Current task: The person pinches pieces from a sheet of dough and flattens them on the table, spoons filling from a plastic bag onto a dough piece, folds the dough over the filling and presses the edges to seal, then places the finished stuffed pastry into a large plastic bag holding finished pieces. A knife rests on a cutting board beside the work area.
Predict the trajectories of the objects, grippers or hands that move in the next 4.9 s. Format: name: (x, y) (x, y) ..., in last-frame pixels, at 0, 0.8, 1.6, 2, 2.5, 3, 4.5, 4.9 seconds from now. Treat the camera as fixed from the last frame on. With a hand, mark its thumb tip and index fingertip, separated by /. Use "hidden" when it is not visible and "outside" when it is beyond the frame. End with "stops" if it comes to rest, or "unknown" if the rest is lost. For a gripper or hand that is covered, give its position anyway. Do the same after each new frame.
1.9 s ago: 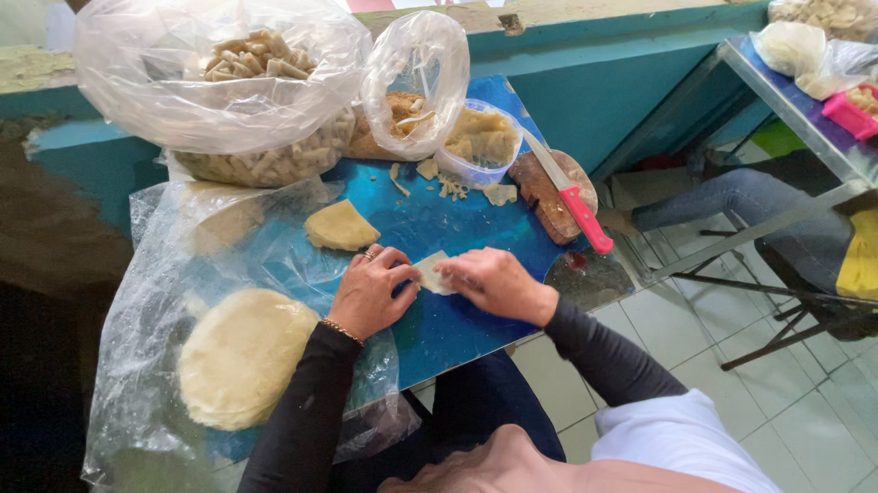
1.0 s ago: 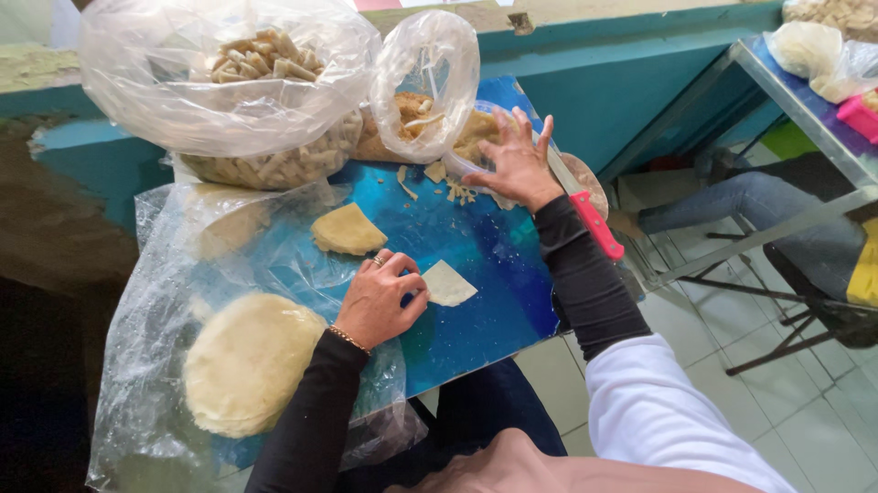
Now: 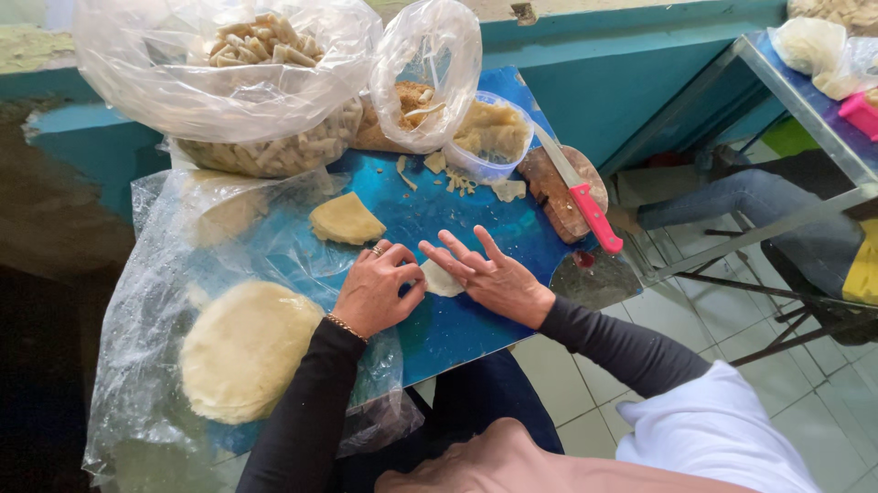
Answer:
small pale plastic spoon: (425, 110) (425, 110) (447, 96) (463, 234) (464, 262) (465, 262) (421, 108) (421, 108)
left hand: (422, 285)/(417, 284) (432, 290)/(422, 292) (423, 279)/(420, 275) (420, 270)/(427, 245) (433, 300)/(443, 279) (436, 303)/(449, 278) (423, 281)/(417, 272) (427, 288)/(428, 267)
right hand: (470, 268)/(438, 250) (484, 142)/(488, 114) (474, 85)/(471, 96) (491, 221)/(486, 222) (488, 250)/(486, 247) (488, 253)/(487, 250) (469, 287)/(478, 275) (459, 289)/(460, 278)

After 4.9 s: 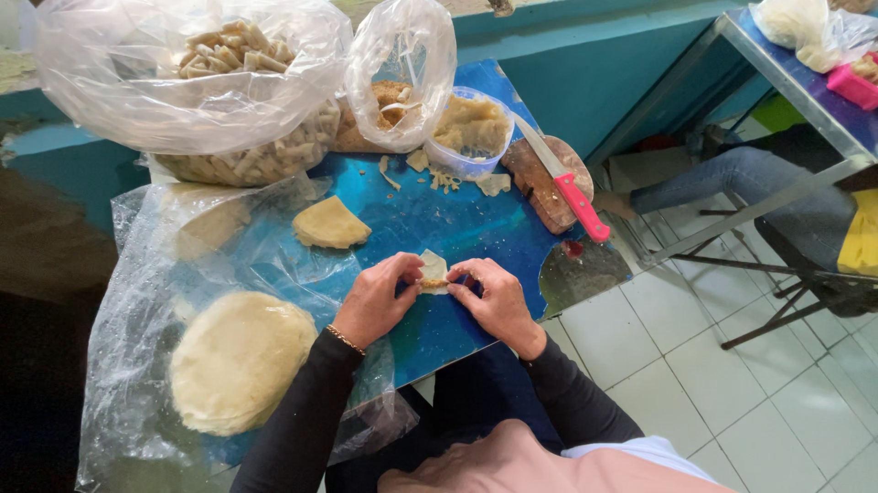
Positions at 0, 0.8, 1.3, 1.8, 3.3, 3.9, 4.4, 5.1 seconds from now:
thin pale dough wrapper: (432, 275) (427, 266) (425, 266) (429, 263) (429, 242) (288, 35) hidden hidden
left hand: (418, 287)/(417, 266) (420, 273)/(420, 271) (416, 261)/(414, 256) (422, 269)/(419, 269) (416, 259)/(421, 233) (396, 240)/(400, 227) (264, 211)/(264, 201) (349, 229)/(347, 220)
right hand: (450, 286)/(451, 275) (433, 275)/(436, 268) (433, 280)/(434, 272) (432, 280)/(440, 269) (430, 265)/(432, 229) outside (339, 229)/(339, 216) (371, 177)/(364, 178)

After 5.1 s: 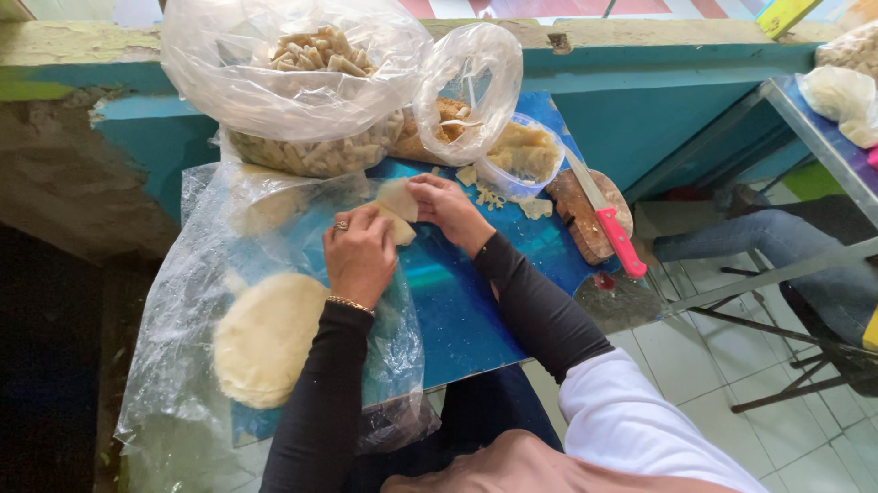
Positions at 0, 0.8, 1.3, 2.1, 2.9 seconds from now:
thin pale dough wrapper: (398, 200) (463, 292) stops
left hand: (388, 231)/(388, 223) (447, 293)/(447, 291) (440, 284)/(441, 283) stops
right hand: (414, 186)/(406, 186) (523, 216)/(521, 194) (520, 231)/(499, 219) (483, 287)/(455, 279) (472, 130)/(478, 117)

